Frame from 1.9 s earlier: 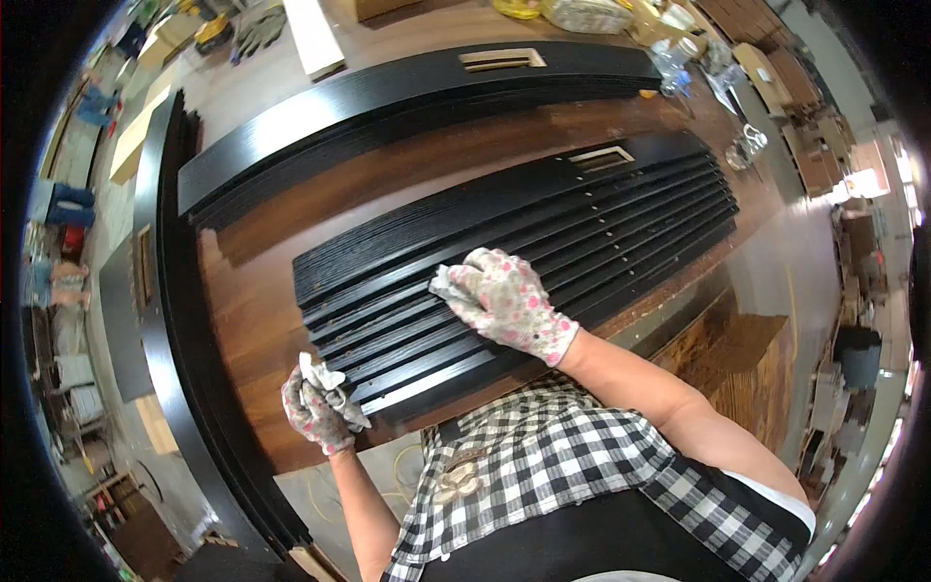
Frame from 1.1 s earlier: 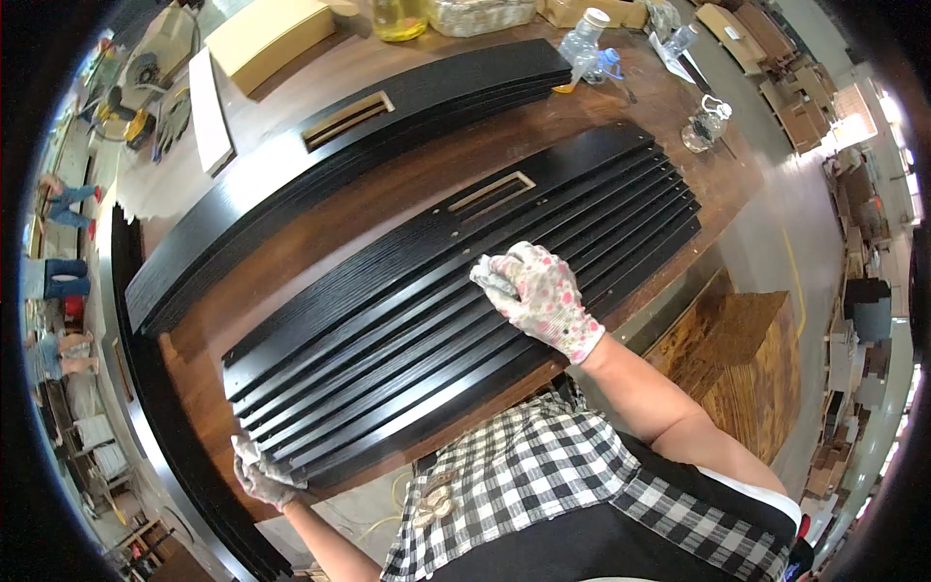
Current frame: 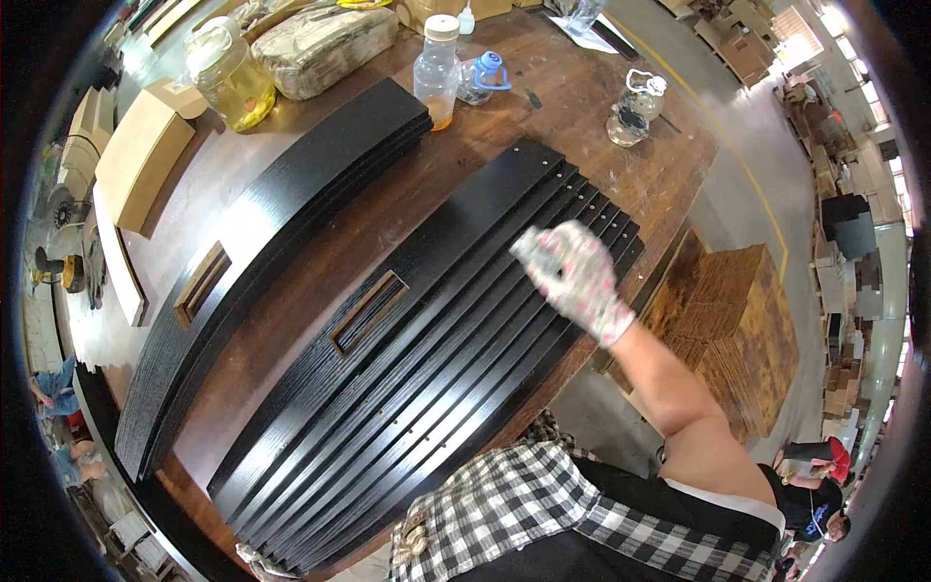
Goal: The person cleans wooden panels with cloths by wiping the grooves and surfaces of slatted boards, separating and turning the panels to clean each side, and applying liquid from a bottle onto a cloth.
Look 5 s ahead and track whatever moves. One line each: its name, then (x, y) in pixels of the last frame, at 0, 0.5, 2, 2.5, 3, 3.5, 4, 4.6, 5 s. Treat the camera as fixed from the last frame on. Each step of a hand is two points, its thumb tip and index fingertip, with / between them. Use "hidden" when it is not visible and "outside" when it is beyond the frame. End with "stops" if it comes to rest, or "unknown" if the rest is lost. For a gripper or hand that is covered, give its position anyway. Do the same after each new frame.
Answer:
small gray wiping cloth: (529, 249) (583, 186) (460, 307) (394, 377) (315, 456) (255, 514) (391, 404) (259, 525) (272, 506)
crumpled white rag: (259, 560) (258, 558) (267, 541) (276, 529) (291, 530) (293, 529) (291, 530) (307, 531) (306, 529)
left hand: (253, 561)/(236, 553) (244, 543)/(231, 534) (255, 539)/(248, 532) (261, 531)/(256, 521) (276, 535)/(269, 527) (277, 534)/(271, 526) (275, 534)/(269, 526) (291, 538)/(284, 531) (289, 535)/(284, 527)
right hand: (531, 258)/(524, 247) (578, 191)/(590, 181) (463, 312)/(461, 300) (392, 382)/(392, 371) (321, 460)/(309, 452) (266, 520)/(256, 512) (395, 408)/(389, 399) (276, 535)/(259, 523) (288, 512)/(277, 504)

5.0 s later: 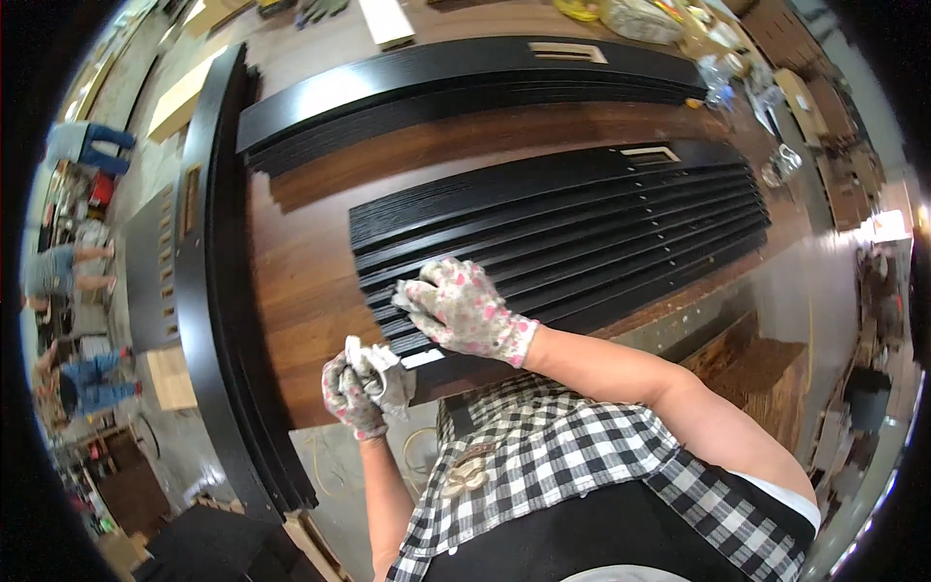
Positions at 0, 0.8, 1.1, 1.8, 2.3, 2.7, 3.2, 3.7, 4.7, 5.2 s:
small gray wiping cloth: (406, 295) (663, 225) (661, 225) (701, 218) (752, 201) (658, 236) (770, 199) (765, 202) (763, 213) (715, 229)
crumpled white rag: (380, 371) (338, 381) (315, 395) (270, 413) (266, 428) (264, 430) (260, 430) (265, 419) (283, 416) (260, 407)
left hand: (349, 369)/(349, 357) (311, 372)/(306, 357) (291, 382)/(281, 369) (264, 392)/(247, 378) (259, 391)/(249, 383) (251, 399)/(248, 390) (250, 398)/(243, 390) (290, 404)/(265, 390) (246, 236)/(228, 219) (249, 386)/(244, 373)
right hand: (423, 312)/(417, 294) (660, 225)/(664, 225) (660, 227)/(662, 226) (702, 226)/(701, 215) (754, 202)/(757, 198) (658, 255)/(661, 231) (769, 195)/(768, 199) (765, 201)/(764, 200) (760, 214)/(763, 211) (716, 239)/(719, 230)

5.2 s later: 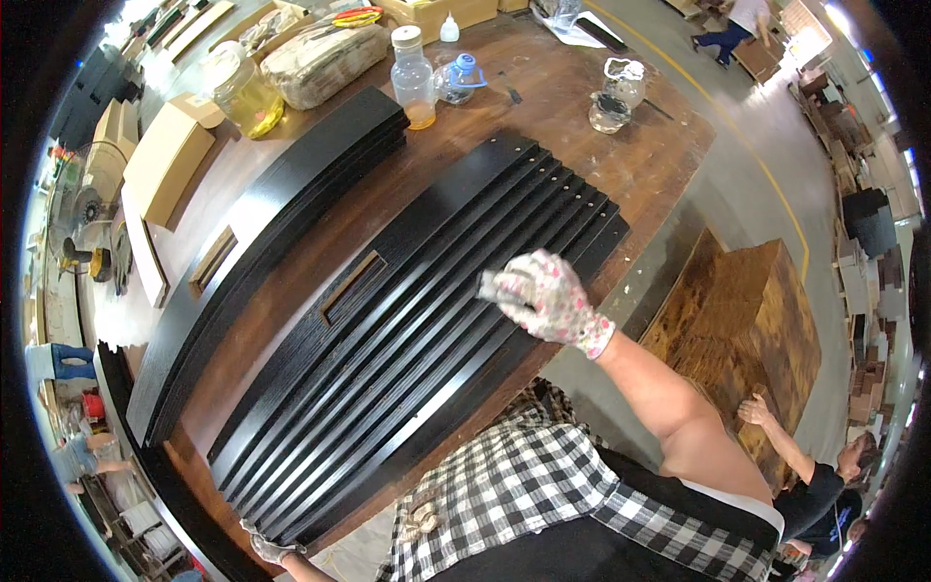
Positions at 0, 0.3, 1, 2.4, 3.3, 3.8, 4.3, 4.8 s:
small gray wiping cloth: (493, 287) (516, 243) (354, 414) (272, 482) (422, 345) (446, 327) (495, 280) (609, 175)
crumpled white rag: (266, 538) (270, 535) (287, 516) (310, 493) (312, 493) (292, 511) (280, 524) (279, 523)
left hand: (251, 529)/(246, 521) (253, 521)/(250, 516) (261, 500)/(261, 496) (290, 496)/(287, 488) (287, 481)/(287, 476) (270, 497)/(261, 490) (257, 509)/(252, 503) (254, 506)/(249, 496)
right hand: (499, 299)/(500, 285) (513, 247)/(517, 243) (368, 422)/(356, 414) (286, 493)/(273, 481) (417, 350)/(425, 342) (449, 335)/(445, 327) (499, 287)/(496, 282) (604, 176)/(611, 166)

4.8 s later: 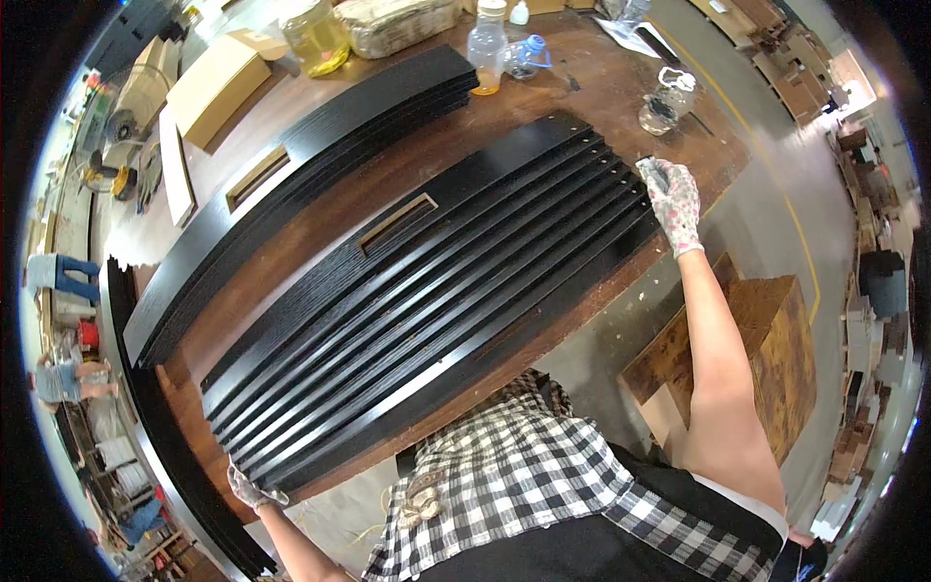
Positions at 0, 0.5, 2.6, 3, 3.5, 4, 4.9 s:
small gray wiping cloth: (650, 172) (398, 359) (580, 239) (548, 262) (647, 186) (452, 357) (547, 288)
crumpled white rag: (258, 487) (267, 477) (268, 469) (263, 476) (261, 480) (269, 471) (258, 480)
right hand: (645, 172)/(653, 164) (400, 376)/(391, 360) (564, 242)/(573, 236) (549, 268)/(553, 252) (644, 186)/(654, 181) (465, 368)/(453, 348) (546, 293)/(548, 283)

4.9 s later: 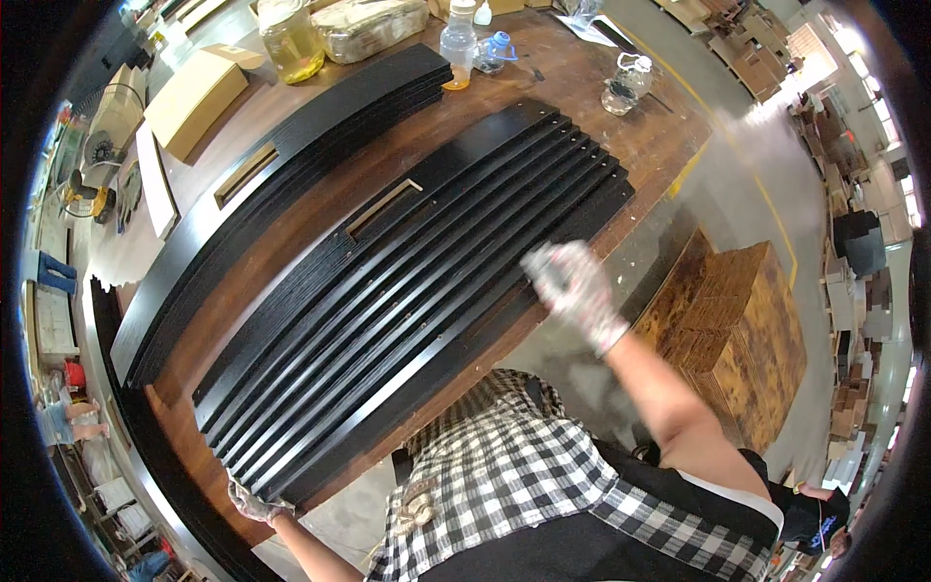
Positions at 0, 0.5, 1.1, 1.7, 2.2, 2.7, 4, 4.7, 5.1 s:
small gray wiping cloth: (540, 265) (611, 199) (484, 306) (375, 389) (338, 413) (270, 468) (474, 312) (477, 268) (420, 329)
crumpled white rag: (259, 498) (262, 491) (265, 486) (272, 468) (282, 476) (286, 475) (315, 458) (302, 480) (298, 484)
left hand: (233, 481)/(227, 474) (236, 477)/(231, 469) (240, 471)/(233, 462) (247, 461)/(242, 452) (259, 471)/(256, 463) (268, 478)/(261, 469) (289, 444)/(284, 433) (274, 462)/(272, 454) (272, 469)/(269, 463)
right hand: (540, 269)/(540, 261) (603, 199)/(607, 195) (484, 310)/(486, 301) (384, 386)/(384, 377) (347, 419)/(333, 410) (289, 472)/(270, 461) (462, 322)/(466, 314) (473, 275)/(478, 264) (414, 344)/(407, 329)

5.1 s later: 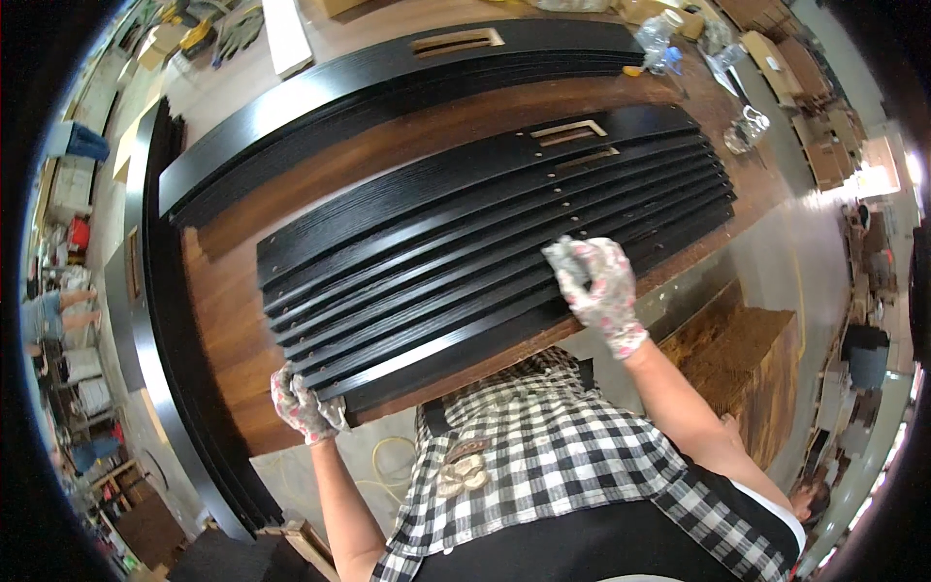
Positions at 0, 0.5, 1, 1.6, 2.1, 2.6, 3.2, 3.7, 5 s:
small gray wiping cloth: (561, 258) (403, 341) (342, 372) (420, 288) (407, 294) (413, 290) (586, 214) (657, 195) (589, 218)
crumpled white rag: (319, 403) (318, 407) (331, 412) (345, 409) (352, 406) (384, 396) (349, 396) (314, 406) (323, 391)
left hand: (294, 378)/(289, 370) (295, 382)/(289, 370) (304, 378)/(300, 368) (314, 372)/(310, 362) (321, 367)/(318, 357) (345, 355)/(342, 343) (320, 359)/(316, 349) (286, 373)/(281, 368) (289, 363)/(286, 351)
right hand: (547, 271)/(550, 253) (416, 355)/(400, 335) (365, 384)/(340, 368) (433, 303)/(424, 284) (397, 307)/(400, 290) (420, 299)/(417, 287) (573, 214)/(580, 223) (648, 196)/(651, 195) (580, 223)/(584, 217)

